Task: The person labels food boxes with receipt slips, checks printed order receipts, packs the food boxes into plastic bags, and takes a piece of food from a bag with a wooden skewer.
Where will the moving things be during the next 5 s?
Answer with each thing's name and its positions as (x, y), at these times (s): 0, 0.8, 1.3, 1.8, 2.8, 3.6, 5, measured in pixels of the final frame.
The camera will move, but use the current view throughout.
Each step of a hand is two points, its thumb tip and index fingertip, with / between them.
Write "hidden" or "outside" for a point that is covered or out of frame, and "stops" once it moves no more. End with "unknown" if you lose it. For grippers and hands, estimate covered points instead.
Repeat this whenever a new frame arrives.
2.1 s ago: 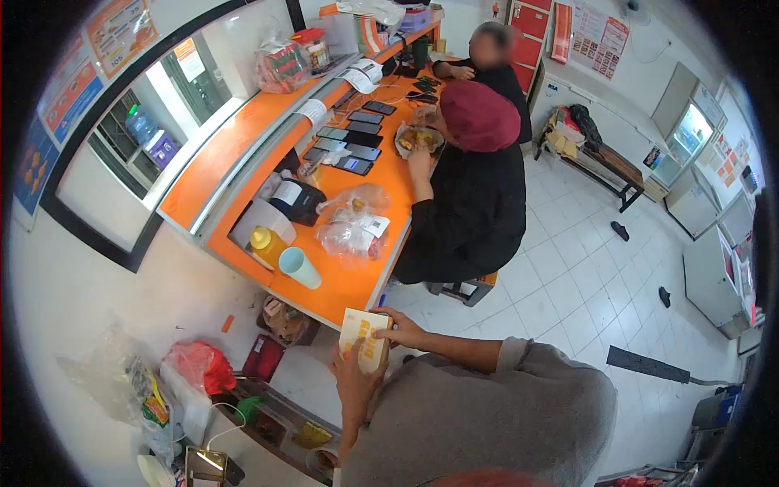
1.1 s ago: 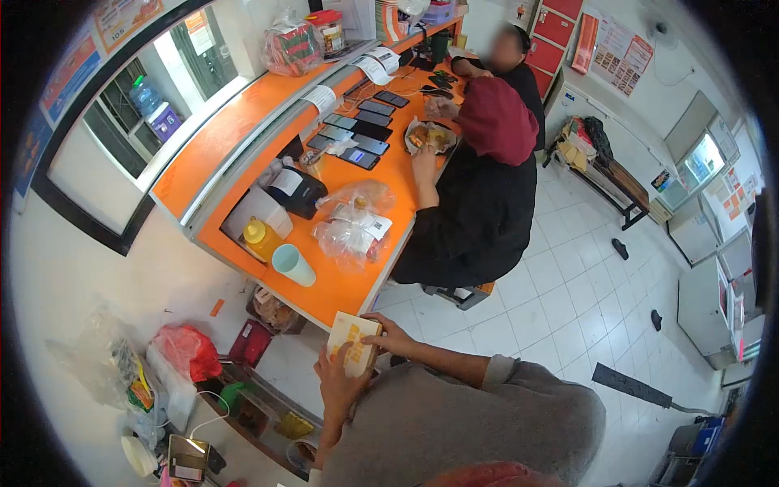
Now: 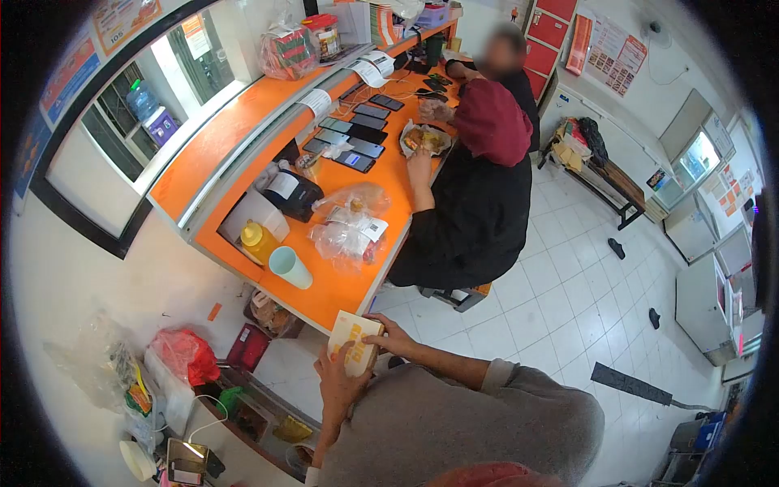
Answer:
white food box with orange lettering: (354, 342) (353, 345) (349, 355) (345, 364) (344, 365) (345, 363) (295, 404)
left hand: (368, 371)/(352, 344) (366, 371)/(349, 346) (365, 384)/(344, 358) (361, 392)/(340, 368) (361, 391)/(338, 368) (364, 390)/(343, 367) (305, 436)/(286, 411)
right hand: (364, 340)/(364, 318) (361, 342)/(362, 320) (358, 353)/(359, 329) (354, 362)/(353, 339) (353, 362)/(353, 340) (355, 359)/(355, 337) (304, 403)/(314, 384)

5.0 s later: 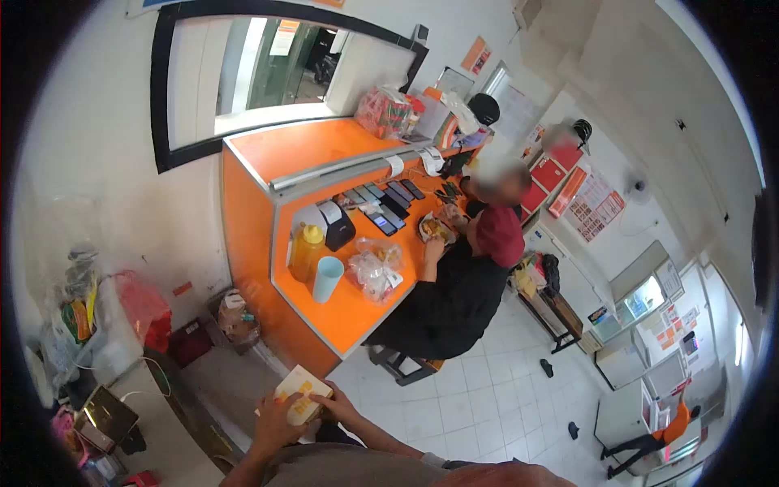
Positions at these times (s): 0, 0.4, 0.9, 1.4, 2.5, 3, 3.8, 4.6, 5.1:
white food box with orange lettering: (302, 394) (307, 412) (272, 422) (259, 407) (195, 388) (193, 385) (173, 476) outside outside
left hand: (311, 426)/(297, 397) (314, 438)/(296, 409) (280, 452)/(256, 423) (272, 439)/(250, 407) (208, 416)/(182, 383) (204, 414)/(179, 379) outside outside outside
right hand: (312, 396)/(317, 383) (315, 410)/(321, 400) (276, 418)/(282, 403) (267, 406)/(274, 391) (198, 380)/(204, 367) (198, 377)/(203, 365) (130, 431)/(134, 434) (150, 466)/(149, 464) outside

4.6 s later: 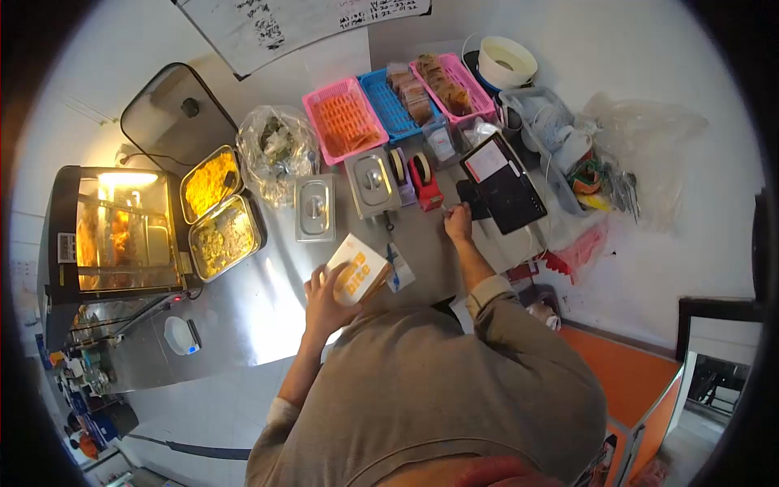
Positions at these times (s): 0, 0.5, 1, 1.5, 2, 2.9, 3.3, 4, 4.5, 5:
white food box with orange lettering: (358, 269) (395, 256) (312, 281) (281, 304) (281, 304) (281, 304) (284, 314) hidden hidden hidden
white food box with orange lettering: (347, 285) (347, 285) (347, 285) (347, 285) (352, 278) (312, 293) (273, 301) (367, 279) stops
small white receipt slip: (399, 270) (399, 270) (399, 270) (399, 270) (399, 270) (390, 268) (415, 259) (371, 288) stops
left hand: (357, 306)/(345, 267) (387, 294)/(390, 254) (319, 314)/(304, 282) (341, 315)/(321, 287) (359, 310)/(352, 280) (330, 318)/(304, 296) (269, 307)/(259, 288) (376, 307)/(365, 287) stops
right hand: (444, 211)/(446, 212) (401, 288)/(412, 300) (412, 282)/(418, 275) (440, 185)/(444, 183) (446, 204)/(446, 203) (402, 271)/(413, 261) (424, 256)/(429, 246) (384, 274)/(399, 258) (435, 194)/(433, 194) (401, 238)/(399, 239)

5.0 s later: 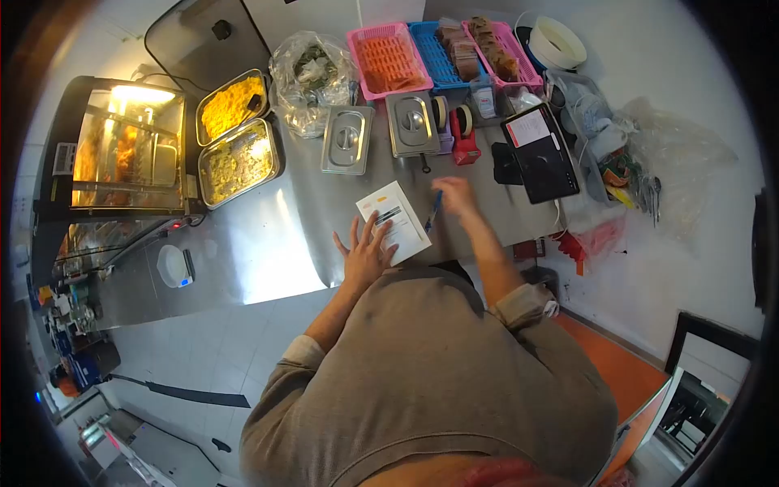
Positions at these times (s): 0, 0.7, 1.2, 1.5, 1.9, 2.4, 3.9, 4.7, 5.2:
left hand: (395, 248)/(388, 224) (397, 255)/(387, 225) (398, 258)/(390, 224) (400, 259)/(389, 223) (401, 262)/(389, 228) (401, 256)/(390, 226) (486, 479)/(511, 479) outside outside
right hand: (435, 184)/(432, 186) (392, 205)/(409, 194) (479, 156)/(485, 155) (474, 148)/(471, 148) (482, 179)/(486, 176) (377, 202)/(388, 195) unknown

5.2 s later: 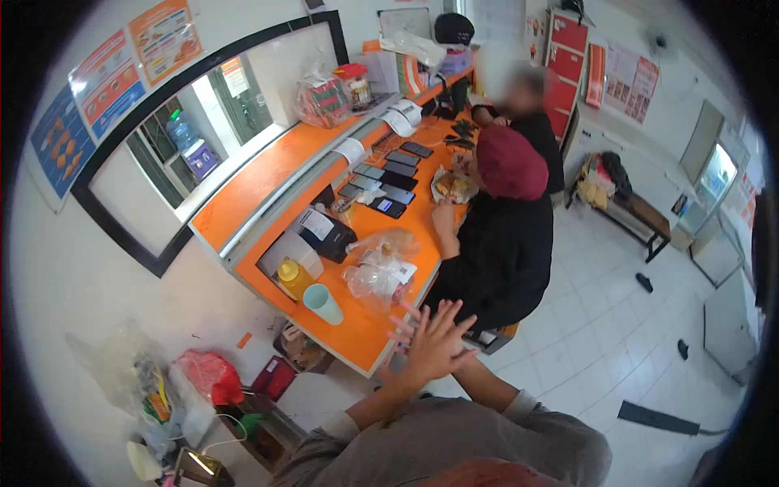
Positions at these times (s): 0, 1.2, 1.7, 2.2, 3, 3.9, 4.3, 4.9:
long printed receipt strip: (318, 224) (318, 224) (318, 224) (318, 224) (319, 228) (356, 222) (387, 212) (419, 187)
left hand: (477, 354)/(475, 317) (470, 333)/(462, 300) (405, 278)/(393, 249) (391, 256)/(376, 252) (361, 243)/(338, 240) unknown
right hand: (465, 312)/(423, 297) (439, 298)/(404, 291) (395, 208)/(366, 214) (391, 211)/(392, 198) (326, 226)/(322, 218) (372, 239)/(363, 236) (415, 242)/(404, 241) (462, 215)/(448, 211)

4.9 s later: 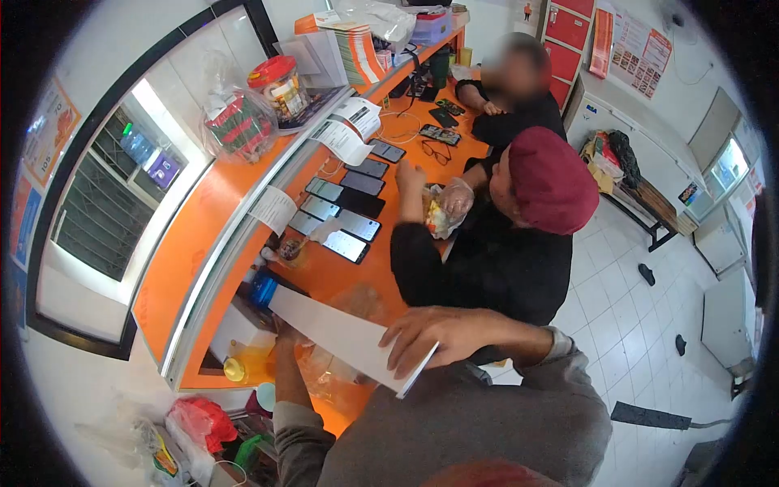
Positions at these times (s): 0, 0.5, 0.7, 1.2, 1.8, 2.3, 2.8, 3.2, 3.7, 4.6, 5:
long printed receipt strip: (349, 337) (357, 312) (357, 314) (374, 310) (374, 305) (362, 308) (329, 329) (359, 311) (394, 395) (272, 287) (269, 294)
right hand: (420, 372)/(397, 373) (439, 323)/(420, 313) (444, 314)/(428, 305) (480, 299)/(468, 290) (491, 294)/(479, 283) (480, 273)/(468, 267) (461, 281)/(452, 270) (514, 287)/(498, 285) (532, 323)/(516, 317) (268, 280)/(269, 277) (266, 272)/(267, 273)

